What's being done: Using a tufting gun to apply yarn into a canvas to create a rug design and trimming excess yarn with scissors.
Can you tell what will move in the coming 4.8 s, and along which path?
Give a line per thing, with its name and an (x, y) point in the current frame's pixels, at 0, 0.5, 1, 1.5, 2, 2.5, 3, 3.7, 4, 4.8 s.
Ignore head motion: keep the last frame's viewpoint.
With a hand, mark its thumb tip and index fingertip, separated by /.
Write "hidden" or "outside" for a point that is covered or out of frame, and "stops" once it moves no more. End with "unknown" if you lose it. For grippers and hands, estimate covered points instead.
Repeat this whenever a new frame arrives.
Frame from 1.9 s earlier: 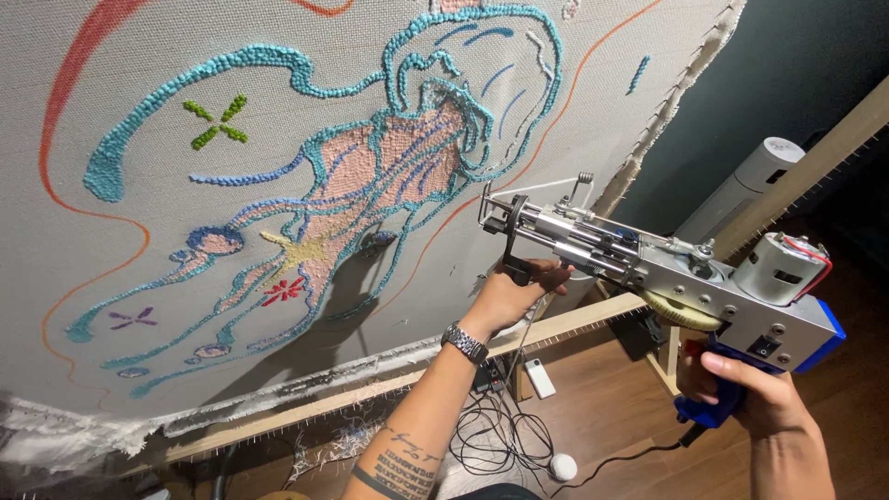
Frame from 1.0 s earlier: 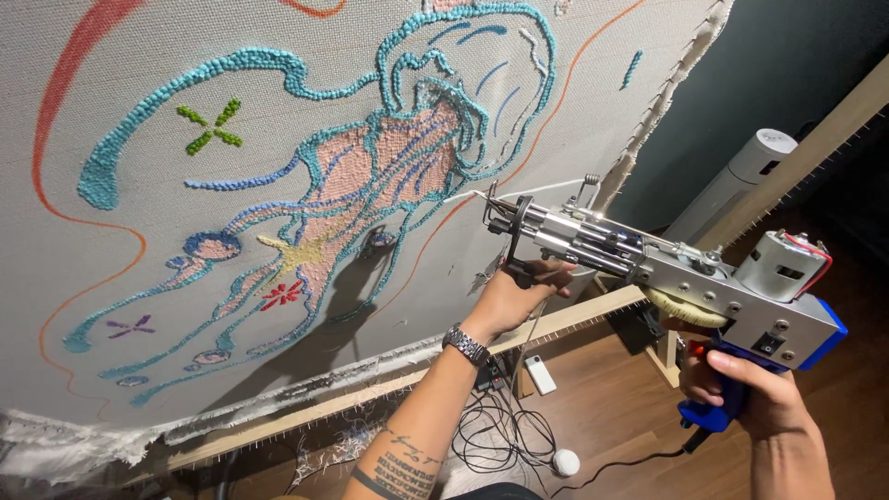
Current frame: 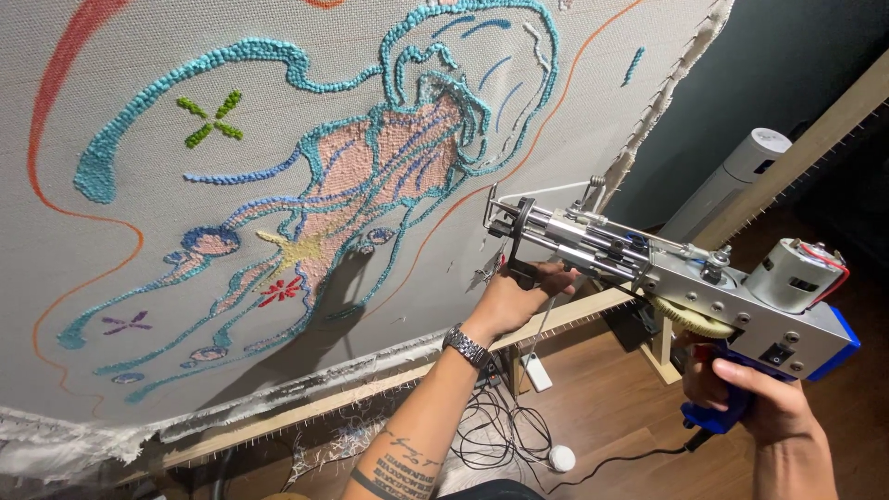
silver and blue tufting gun: (704, 299) (703, 296) (718, 301) (715, 271) (718, 259) (716, 258) (705, 249) (628, 242) (621, 235) (634, 217)
white yarn strand: (539, 319) (540, 318) (552, 320) (560, 293) (555, 279) (551, 277) (547, 273) (566, 267) (563, 272) (574, 267)
left hand: (555, 285)/(571, 274) (545, 289)/(571, 273) (573, 274)/(586, 277) (593, 234)/(586, 233) (573, 222)/(584, 220) (573, 222)/(576, 223) (570, 215)/(570, 217) (554, 190)/(538, 193) (553, 181)/(540, 185) (549, 168)/(549, 164)
right hand: (722, 367)/(700, 331) (724, 365)/(699, 325) (729, 372)/(701, 338) (711, 348)/(706, 327) (713, 332)/(714, 314) (707, 330)/(712, 316) (702, 321)/(708, 300) (595, 297)/(593, 280) (592, 295)/(592, 282) (614, 282)/(616, 275)

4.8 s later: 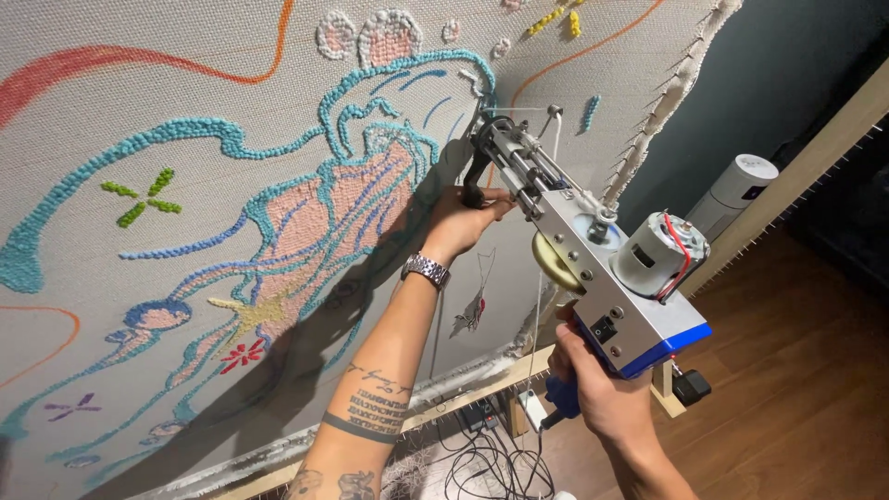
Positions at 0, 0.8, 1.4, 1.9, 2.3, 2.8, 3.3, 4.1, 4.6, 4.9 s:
silver and blue tufting gun: (586, 257) (604, 249) (606, 245) (602, 233) (629, 230) (624, 226) (619, 223) (663, 210) (820, 182) (878, 189)
white yarn strand: (538, 306) (549, 311) (540, 127) (525, 126) (541, 268) (553, 105) (563, 312) (535, 276) (624, 292) (677, 305)
left hand: (505, 207)/(506, 202) (526, 193)/(519, 194) (537, 193)/(538, 191) (551, 174)/(545, 170) (534, 173)/(526, 169) (521, 169)/(523, 186) (537, 158)/(532, 159) (556, 170)/(564, 173) (650, 207)/(658, 190) (687, 217)/(708, 206)
right hand: (565, 330)/(567, 322) (592, 331)/(591, 304) (635, 343)/(641, 299) (663, 333)/(647, 274) (647, 326)/(647, 284) (626, 322)/(621, 277) (668, 321)/(659, 267) unknown

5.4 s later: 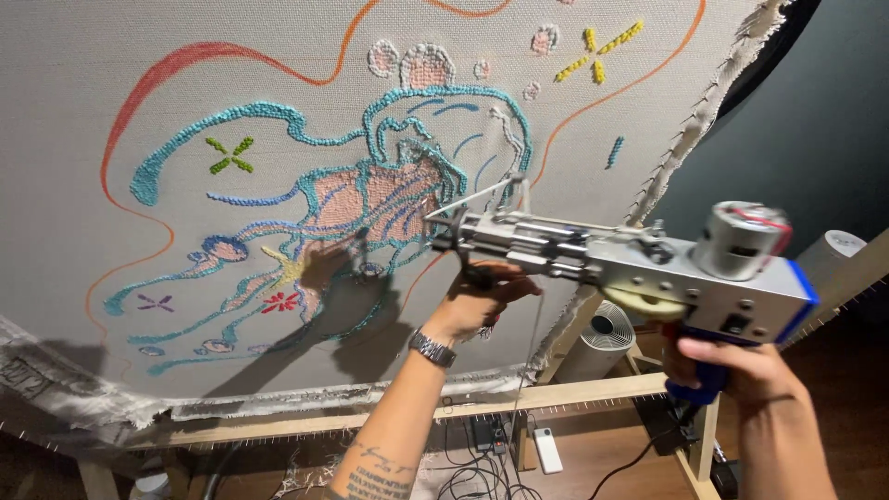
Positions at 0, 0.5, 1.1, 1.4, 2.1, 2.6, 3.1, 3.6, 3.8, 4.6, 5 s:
silver and blue tufting gun: (653, 275) (445, 309) (451, 335) (444, 331) (445, 331) (442, 344) (449, 349) (451, 354) (452, 359) (470, 330) (555, 292)
white yarn strand: (535, 340) (406, 380) (415, 404) (411, 405) (403, 402) (397, 409) (403, 416) (398, 420) (398, 424) (404, 406) (438, 377)
left hand: (527, 290)/(526, 274) (373, 319)/(386, 340) (381, 340)/(378, 341) (390, 346)/(386, 357) (373, 339)/(371, 341) (369, 347)/(370, 352) (374, 352)/(377, 360) (376, 357)/(380, 363) (377, 358)/(382, 363) (398, 335)/(404, 338) (453, 298)/(461, 301)
right hand: (689, 345)/(681, 334) (527, 191)/(531, 174) (538, 175)/(541, 177) (515, 194)/(517, 176) (481, 172)/(488, 127) (471, 154)/(476, 107) (476, 161)/(487, 111) (480, 165)/(488, 111) (476, 157)/(479, 105) (570, 257)/(530, 243) (601, 356)/(585, 344)

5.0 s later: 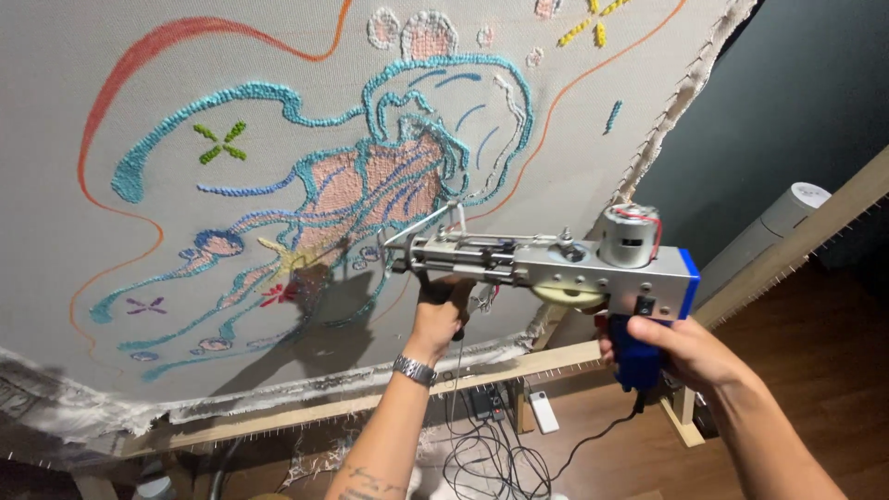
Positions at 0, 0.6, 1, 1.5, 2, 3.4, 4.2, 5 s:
silver and blue tufting gun: (572, 271) (680, 300) (712, 289) (712, 271) (701, 266) (690, 276) (633, 263) (637, 249)
white yarn strand: (458, 368) (528, 351) (545, 326) (551, 307) (546, 303) (555, 300) (552, 278) (562, 284)
left hand: (466, 286)/(473, 289) (561, 291)/(570, 290) (592, 264)/(595, 267) (594, 241)/(601, 245) (595, 238)/(598, 239) (595, 238)/(593, 238) (576, 215)/(569, 213) (568, 210)/(562, 202)
right hand: (628, 331)/(606, 321) (711, 380)/(705, 360) (724, 374)/(727, 365) (712, 352)/(717, 349) (701, 342)/(707, 332) (674, 354)/(673, 340) (616, 330)/(622, 307) (611, 312)/(611, 307)

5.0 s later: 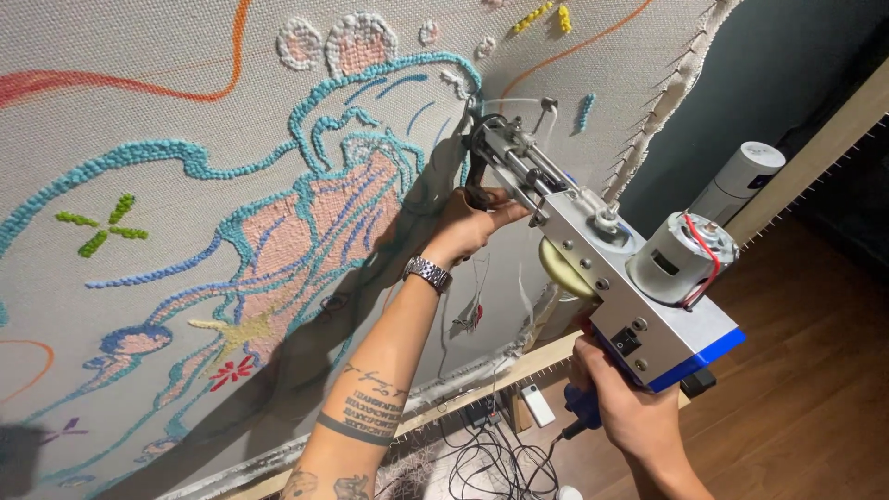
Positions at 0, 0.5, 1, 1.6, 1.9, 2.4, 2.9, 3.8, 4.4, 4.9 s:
silver and blue tufting gun: (600, 258) (610, 256) (613, 245) (610, 234) (611, 233) (605, 243) (607, 241) (783, 232) (828, 253) (487, 328)
white yarn strand: (525, 299) (536, 290) (539, 292) (549, 293) (553, 291) (553, 305) (549, 295) (602, 337) (622, 349) (453, 453)
left hand: (518, 217)/(511, 206) (528, 207)/(517, 202) (532, 202)/(520, 198) (522, 201)/(528, 186) (535, 191)/(533, 188) (530, 190)/(510, 202) (528, 187)/(524, 178) (619, 246)/(633, 244) (623, 267)/(647, 251) (398, 392)/(424, 410)
right hand: (586, 347)/(585, 339) (596, 339)/(595, 337) (621, 345)/(624, 318) (662, 345)/(660, 319) (666, 346)/(669, 316) (682, 334)/(662, 287) (673, 339)/(665, 300) (816, 345)/(813, 297) (885, 381)/outside (598, 193)/(581, 177)

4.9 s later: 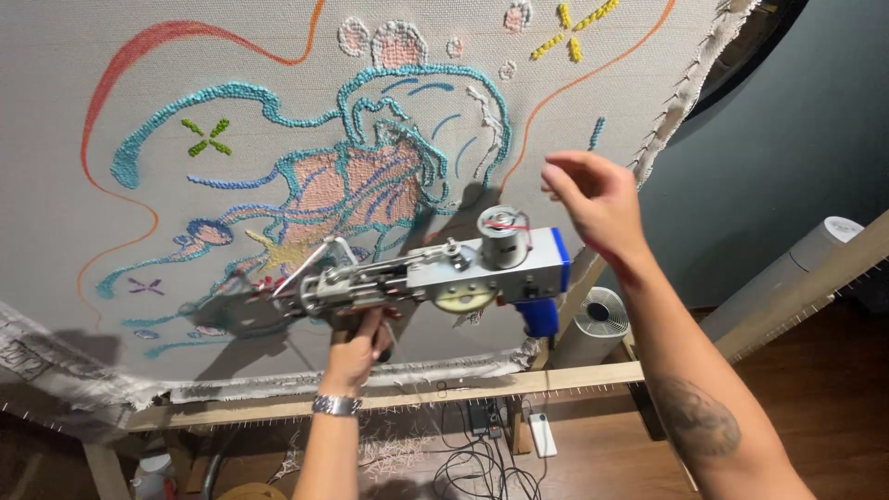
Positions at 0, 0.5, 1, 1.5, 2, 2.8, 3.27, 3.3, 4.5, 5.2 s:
silver and blue tufting gun: (458, 278) (396, 317) (409, 343) (403, 346) (443, 291) outside outside outside (717, 189) hidden
white yarn strand: (400, 364) (367, 399) (383, 405) (377, 407) (392, 390) (697, 272) (725, 253) (725, 251) (533, 243) hidden
left hand: (372, 301)/(388, 323) (327, 343)/(332, 354) (344, 352)/(347, 380) (334, 358)/(341, 383) (368, 325)/(384, 326) (815, 140)/(783, 157) (877, 108)/(837, 114) (877, 106)/(836, 113) (547, 186)/(547, 191) (429, 434)/(427, 436)
right hand: (554, 170)/(547, 158) (517, 137)/(517, 134) (481, 145)/(482, 136) (481, 127)/(488, 123) (587, 296)/(521, 282) outside/(833, 236) (868, 217)/(782, 221) (864, 216)/(779, 220) (691, 241)/(713, 228) (494, 383)/(492, 380)

